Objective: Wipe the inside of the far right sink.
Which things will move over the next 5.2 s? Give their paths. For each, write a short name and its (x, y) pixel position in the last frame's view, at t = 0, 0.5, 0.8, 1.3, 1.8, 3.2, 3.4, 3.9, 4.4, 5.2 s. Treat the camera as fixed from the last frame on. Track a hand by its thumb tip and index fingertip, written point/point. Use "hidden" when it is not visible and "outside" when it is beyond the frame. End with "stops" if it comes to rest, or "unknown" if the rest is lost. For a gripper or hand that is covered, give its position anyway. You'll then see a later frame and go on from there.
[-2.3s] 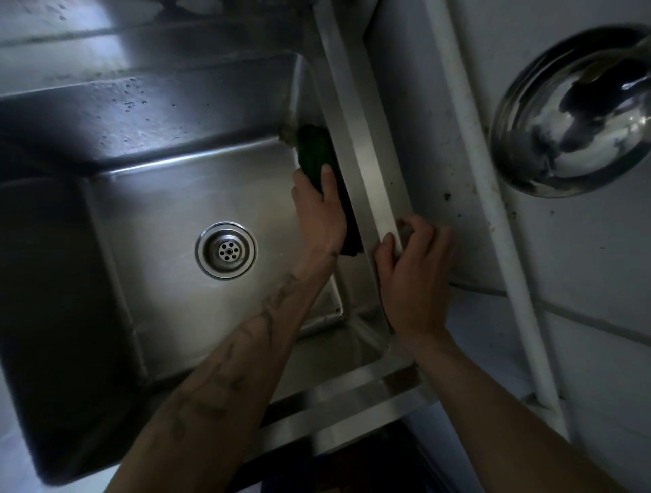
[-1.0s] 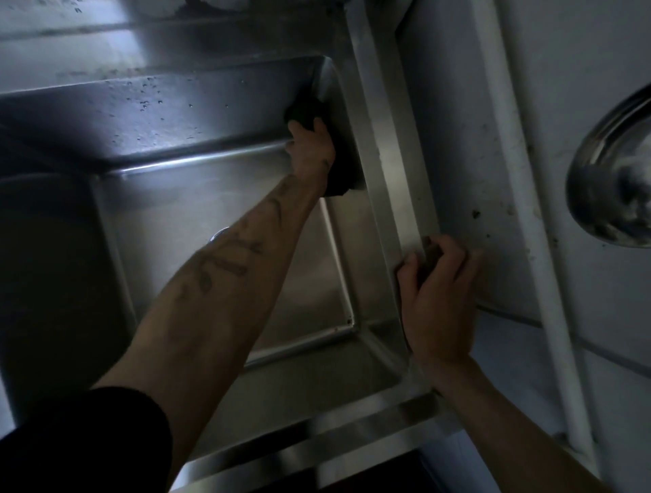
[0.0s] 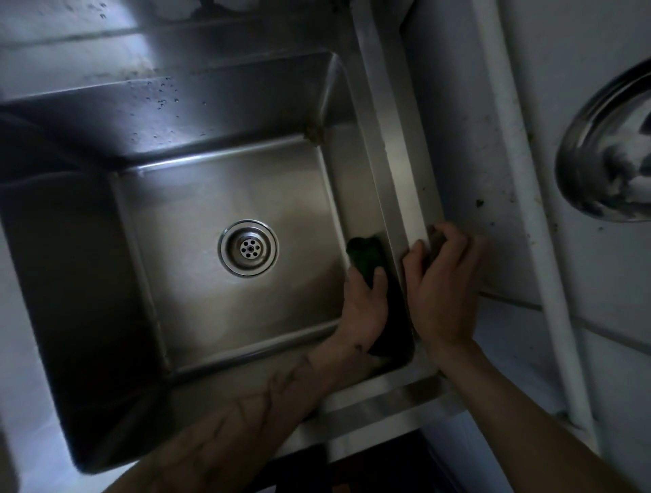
dark green cloth: (376, 280) (359, 100) (370, 40) (374, 51) (401, 116) (431, 234) (453, 325) (427, 392) (392, 400) (281, 457)
left hand: (377, 267)/(377, 269) (373, 98)/(368, 97) (405, 58)/(385, 28) (425, 70)/(408, 51) (438, 138)/(422, 123) (461, 263)/(446, 243) (476, 384)/(488, 344) (268, 424)/(267, 380) (263, 420)/(261, 383) (116, 478)/(126, 431)
right hand: (421, 244)/(441, 230) (420, 245)/(440, 231) (419, 245)/(439, 233) (420, 244)/(437, 232) (432, 253)/(445, 243) (495, 370)/(495, 357) (509, 393)/(514, 379) (391, 399)/(425, 400) (362, 410)/(385, 377) (257, 453)/(286, 414)

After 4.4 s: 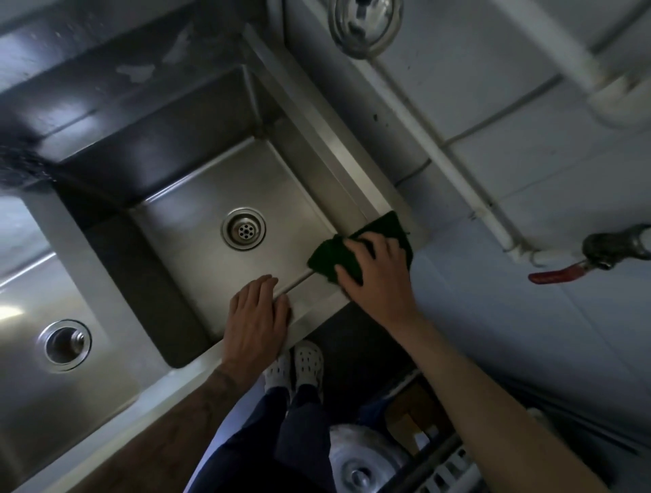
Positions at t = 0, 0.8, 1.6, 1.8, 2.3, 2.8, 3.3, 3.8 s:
dark green cloth: (360, 252) (296, 303) (297, 296) (221, 357) (159, 411) (119, 338) (63, 254) (40, 220)
left hand: (280, 297)/(275, 285) (197, 360)/(194, 340) (193, 357)/(191, 340) (177, 363)/(178, 345) (47, 444)/(49, 422) (53, 442)/(62, 419) stops
right hand: (341, 264)/(351, 241) (279, 305)/(290, 277) (283, 298)/(296, 273) (207, 370)/(217, 334) (135, 421)/(151, 384) (101, 339)/(109, 310) (40, 257)/(46, 227) (26, 229)/(29, 199)

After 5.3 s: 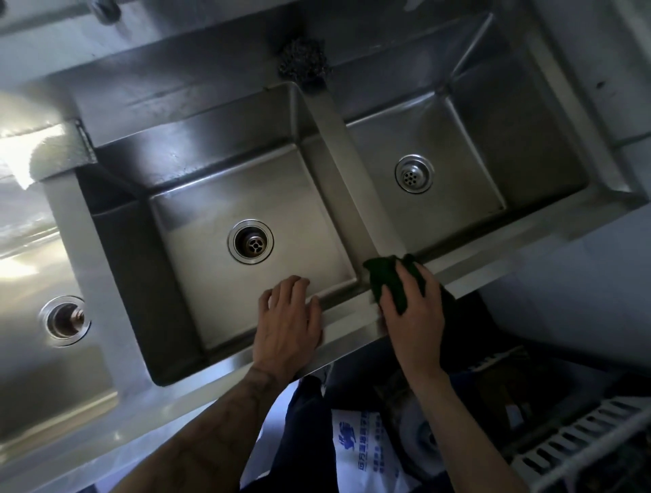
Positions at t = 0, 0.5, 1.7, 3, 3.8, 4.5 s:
dark green cloth: (397, 283) (345, 317) (252, 357) (82, 296) (64, 215) (110, 376)
left hand: (310, 300)/(306, 287) (208, 353)/(209, 335) (142, 380)/(143, 364) (64, 424)/(65, 406) stops
right hand: (387, 289)/(399, 267) (323, 313)/(339, 293) (237, 362)/(250, 334) (67, 300)/(69, 268) (56, 222)/(55, 195) (106, 391)/(104, 355)

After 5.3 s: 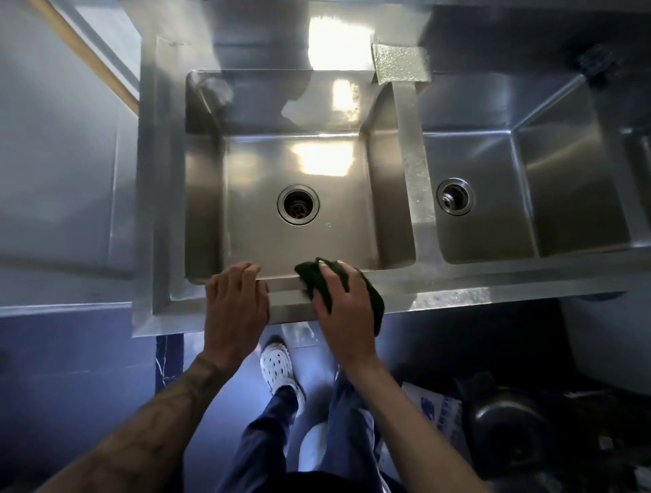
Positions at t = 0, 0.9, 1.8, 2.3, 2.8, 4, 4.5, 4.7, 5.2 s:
dark green cloth: (339, 288) (308, 286) (158, 298) (149, 275) (146, 248) (157, 88) (154, 153) (151, 219) (216, 298)
left hand: (255, 281)/(251, 274) (245, 278)/(248, 270) (177, 303)/(163, 288) (183, 279)/(163, 262) (181, 257)/(154, 240) (178, 90)/(155, 76) (182, 165)/(158, 145) (176, 231)/(152, 209) (232, 298)/(211, 284)
right hand: (320, 289)/(325, 264) (293, 285)/(304, 263) (266, 265)/(269, 254) (241, 269)/(247, 266) (242, 271)/(247, 268) (243, 271)/(245, 271) (245, 272)/(247, 269) (243, 271)/(246, 266) (261, 275)/(260, 264)

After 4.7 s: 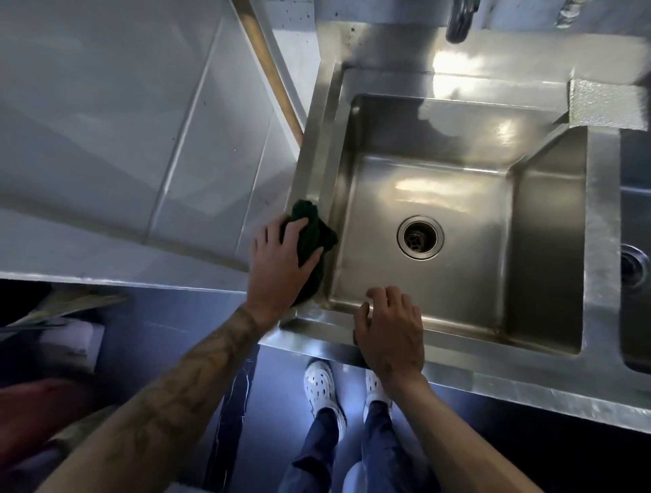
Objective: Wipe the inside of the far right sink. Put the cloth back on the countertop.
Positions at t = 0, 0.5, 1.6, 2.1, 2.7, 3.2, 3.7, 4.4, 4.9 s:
dark green cloth: (308, 244) (349, 333) outside outside outside outside outside stops
left hand: (314, 251)/(298, 225) (354, 333)/(337, 313) outside unknown
right hand: (369, 308)/(371, 302) (391, 320)/(390, 307) outside unknown

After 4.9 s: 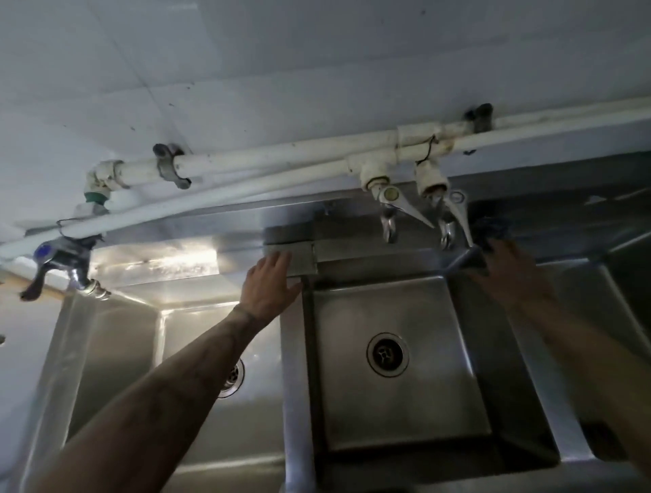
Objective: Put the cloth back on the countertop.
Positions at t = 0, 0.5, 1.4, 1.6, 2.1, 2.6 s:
steel wool scrubber: (492, 232) (484, 235) (486, 350) (547, 451) outside hidden
flat silver scouring sponge: (291, 259) (298, 260) (351, 315) (415, 361) outside hidden
left hand: (303, 285)/(289, 255) (313, 286)/(303, 253) (358, 318)/(358, 313) (406, 369)/(407, 361) outside unknown
right hand: (465, 271)/(485, 251) (474, 253)/(475, 229) (479, 372)/(492, 341) (533, 485)/(558, 448) outside unknown

